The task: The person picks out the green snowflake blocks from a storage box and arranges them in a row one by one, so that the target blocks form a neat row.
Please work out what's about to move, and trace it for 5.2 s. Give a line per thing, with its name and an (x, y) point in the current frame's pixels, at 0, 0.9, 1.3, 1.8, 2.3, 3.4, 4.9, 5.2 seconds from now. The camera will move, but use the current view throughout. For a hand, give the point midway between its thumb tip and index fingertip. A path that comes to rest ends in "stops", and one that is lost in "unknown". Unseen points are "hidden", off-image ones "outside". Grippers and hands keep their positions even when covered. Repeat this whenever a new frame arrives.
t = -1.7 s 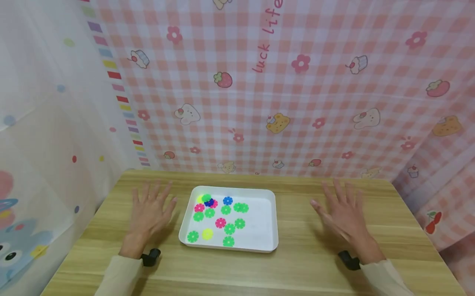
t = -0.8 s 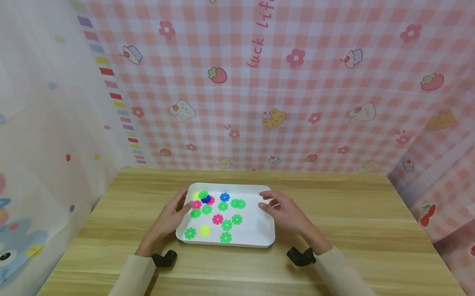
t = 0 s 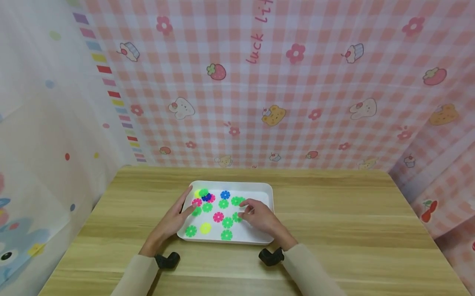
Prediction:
green snowflake block: (237, 217) (237, 217) (237, 217) (237, 217) (251, 202) (286, 202) hidden (285, 204)
right hand: (238, 208) (237, 212) (237, 214) (238, 212) (250, 199) (285, 197) (255, 194) (233, 209)

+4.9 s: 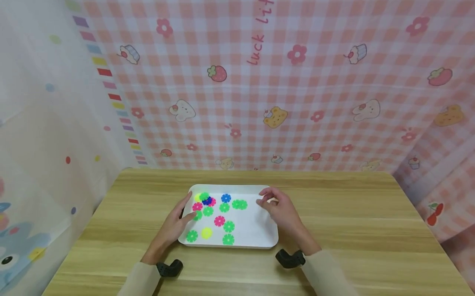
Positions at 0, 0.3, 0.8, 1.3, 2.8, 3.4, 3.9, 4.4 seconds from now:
green snowflake block: (229, 226) (229, 226) (229, 226) (230, 226) (269, 201) (297, 203) stops
right hand: (256, 196) (234, 212) (227, 220) (228, 223) (266, 196) (294, 198) stops

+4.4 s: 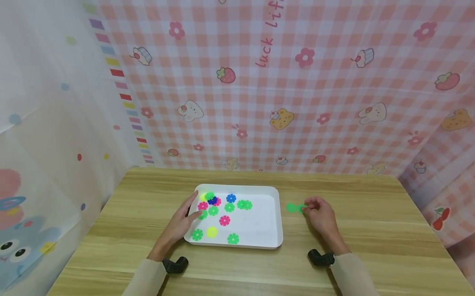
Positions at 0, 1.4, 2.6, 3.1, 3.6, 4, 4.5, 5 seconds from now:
green snowflake block: (233, 238) (233, 238) (235, 237) (235, 235) (240, 226) (268, 206) (303, 202) (313, 207)
right hand: (299, 202) (231, 231) (235, 231) (234, 231) (239, 221) (264, 202) (300, 197) (309, 200)

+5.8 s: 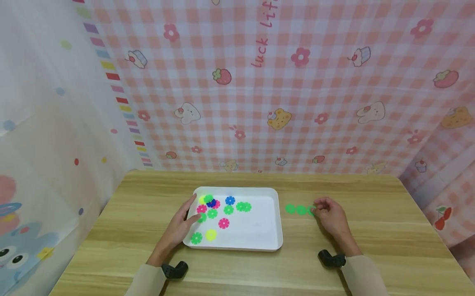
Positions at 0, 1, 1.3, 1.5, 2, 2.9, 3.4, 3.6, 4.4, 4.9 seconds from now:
right hand: (309, 203) (296, 193) (274, 187) (259, 190) (246, 202) (244, 206) (244, 207) (244, 206) (249, 202) (252, 197)

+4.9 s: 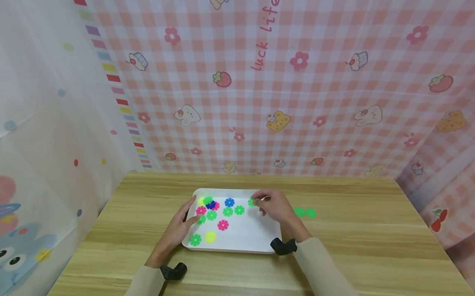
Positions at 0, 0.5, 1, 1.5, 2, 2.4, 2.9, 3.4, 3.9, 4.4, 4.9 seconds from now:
green snowflake block: (252, 202) (277, 198) (315, 202) (325, 211) (322, 210) stops
right hand: (251, 199) (277, 193) (313, 197) (322, 204) (318, 206) (318, 207) (313, 202) (285, 190) (252, 199) (238, 204) (237, 205)

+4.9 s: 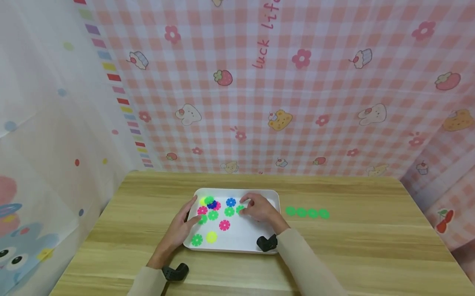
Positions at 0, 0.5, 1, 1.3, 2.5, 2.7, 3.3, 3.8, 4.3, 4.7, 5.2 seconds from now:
green snowflake block: (240, 210) (240, 209) (241, 210) (241, 211) (279, 195) (295, 194) (332, 200) (338, 210) (336, 212) stops
right hand: (239, 205) (240, 206) (241, 207) (241, 207) (277, 191) (293, 189) (329, 195) (333, 203) (332, 208) stops

